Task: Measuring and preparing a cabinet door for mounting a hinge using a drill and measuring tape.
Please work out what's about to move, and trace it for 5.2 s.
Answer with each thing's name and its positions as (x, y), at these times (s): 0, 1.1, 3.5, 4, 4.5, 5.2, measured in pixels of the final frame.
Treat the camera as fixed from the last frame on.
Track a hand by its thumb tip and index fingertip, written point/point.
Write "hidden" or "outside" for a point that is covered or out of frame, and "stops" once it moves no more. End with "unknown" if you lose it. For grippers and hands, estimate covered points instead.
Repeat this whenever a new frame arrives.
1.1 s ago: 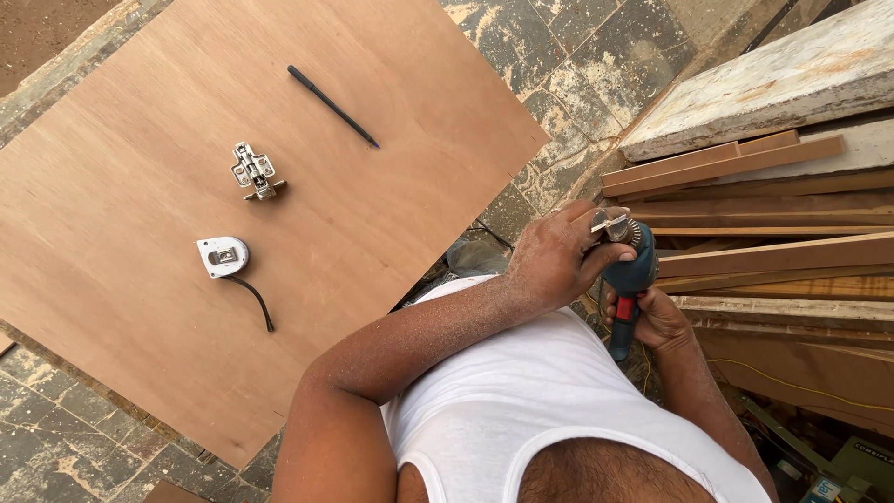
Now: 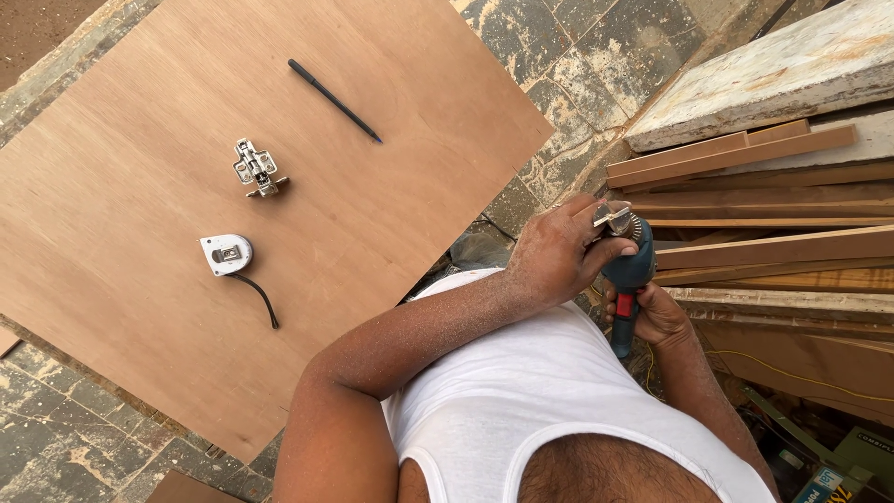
teal electric drill with hinge-boring bit: (629, 268) (623, 264) (521, 199) (537, 196) (544, 207) (570, 243)
left hand: (633, 251)/(622, 210) (627, 248)/(616, 203) (501, 152)/(519, 143) (524, 154)/(544, 146) (516, 165)/(535, 148) (536, 228)/(554, 187)

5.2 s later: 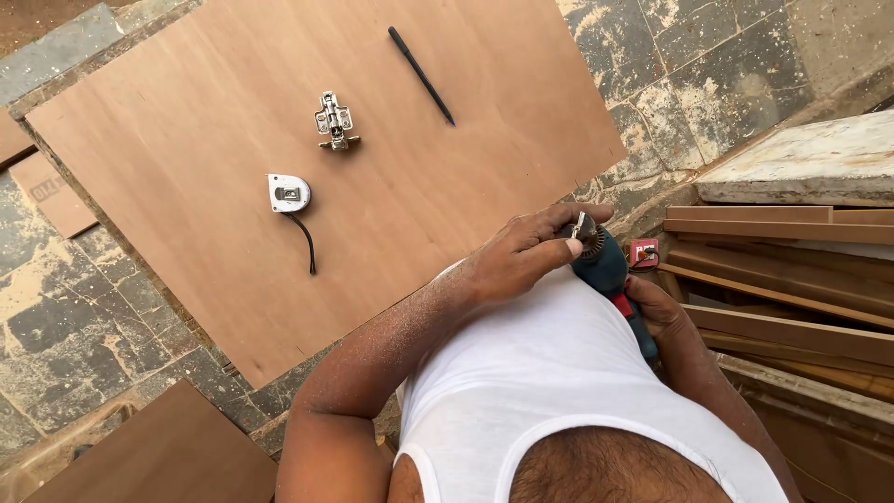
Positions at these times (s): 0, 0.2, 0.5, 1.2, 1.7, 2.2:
left hand: (574, 246)/(603, 210) (570, 252)/(604, 211) (565, 253)/(604, 207) (578, 228)/(600, 190) (583, 226)/(602, 217) (588, 231)/(607, 214)

